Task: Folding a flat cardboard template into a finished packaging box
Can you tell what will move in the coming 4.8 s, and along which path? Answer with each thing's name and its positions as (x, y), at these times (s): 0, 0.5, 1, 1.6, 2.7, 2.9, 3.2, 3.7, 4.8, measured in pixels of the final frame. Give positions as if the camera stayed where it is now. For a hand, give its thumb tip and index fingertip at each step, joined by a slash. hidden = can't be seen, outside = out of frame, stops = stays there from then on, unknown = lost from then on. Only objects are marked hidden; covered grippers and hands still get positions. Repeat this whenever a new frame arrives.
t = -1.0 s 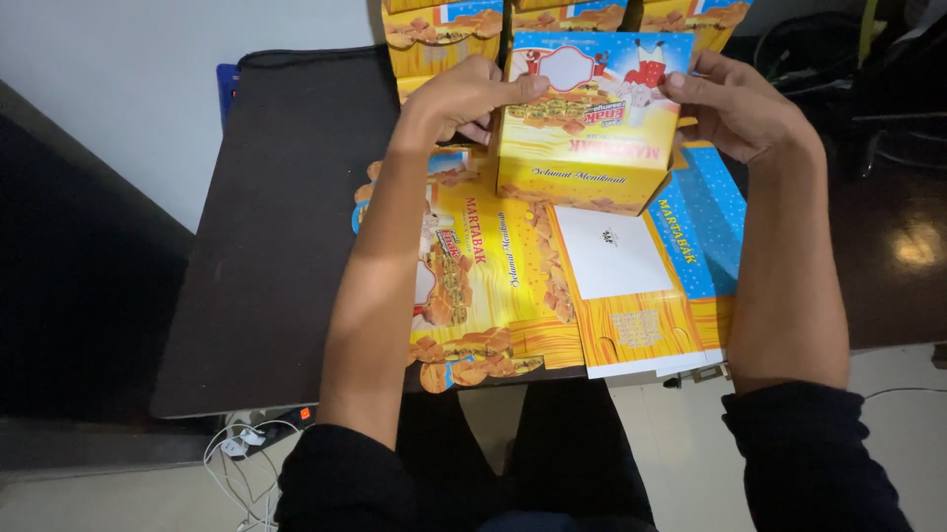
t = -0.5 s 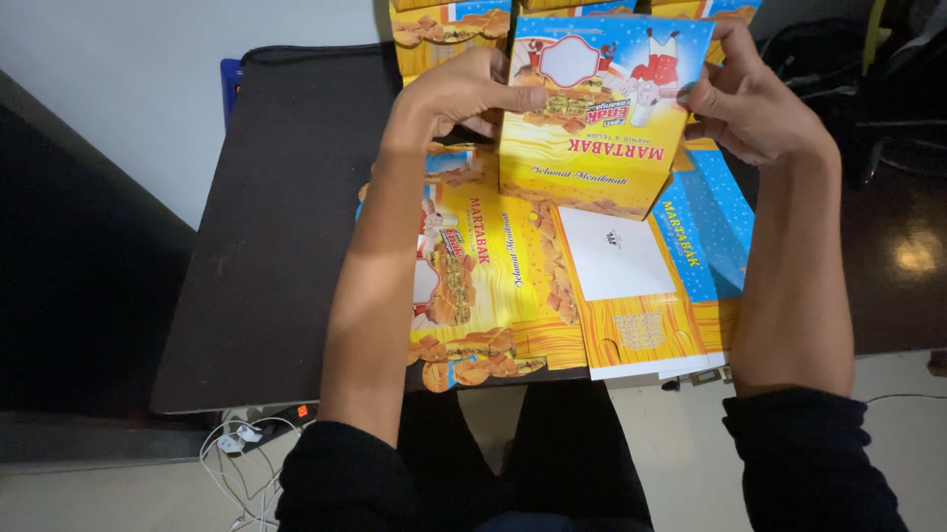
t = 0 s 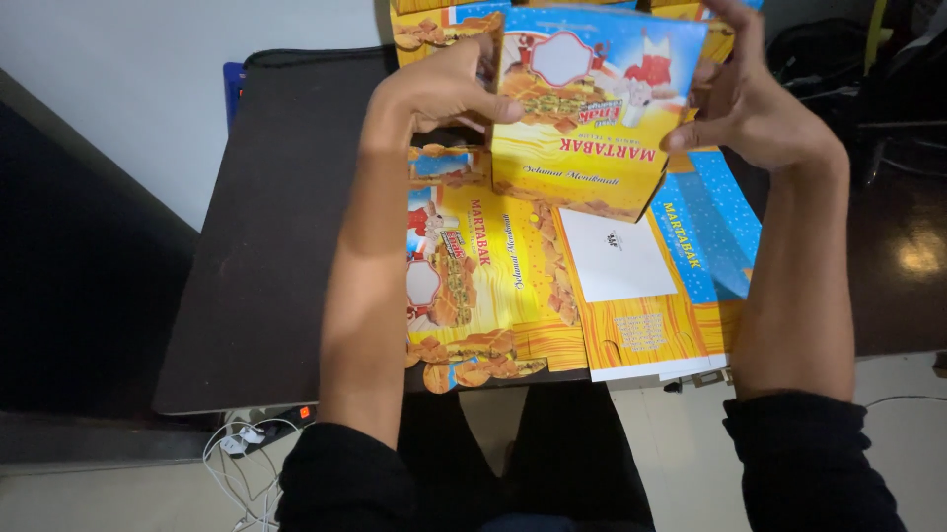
yellow and blue Martabak cardboard box: (589, 115) (594, 103) (581, 125) (594, 149) (606, 172) (605, 172) (599, 167) (581, 198) hidden
left hand: (522, 116)/(514, 76) (525, 116)/(528, 76) (531, 122)/(499, 124) (541, 112)/(511, 124) (567, 111)/(564, 112) (565, 110)/(562, 109) (569, 103)/(523, 122) (586, 145)/(551, 161) unknown
right hand: (674, 142)/(692, 24) (670, 112)/outside (657, 127)/(655, 64) (655, 96)/(664, 97) (641, 118)/(638, 114) (640, 119)/(632, 115) (640, 112)/(622, 134) (647, 147)/(613, 125) (636, 131)/(617, 122)

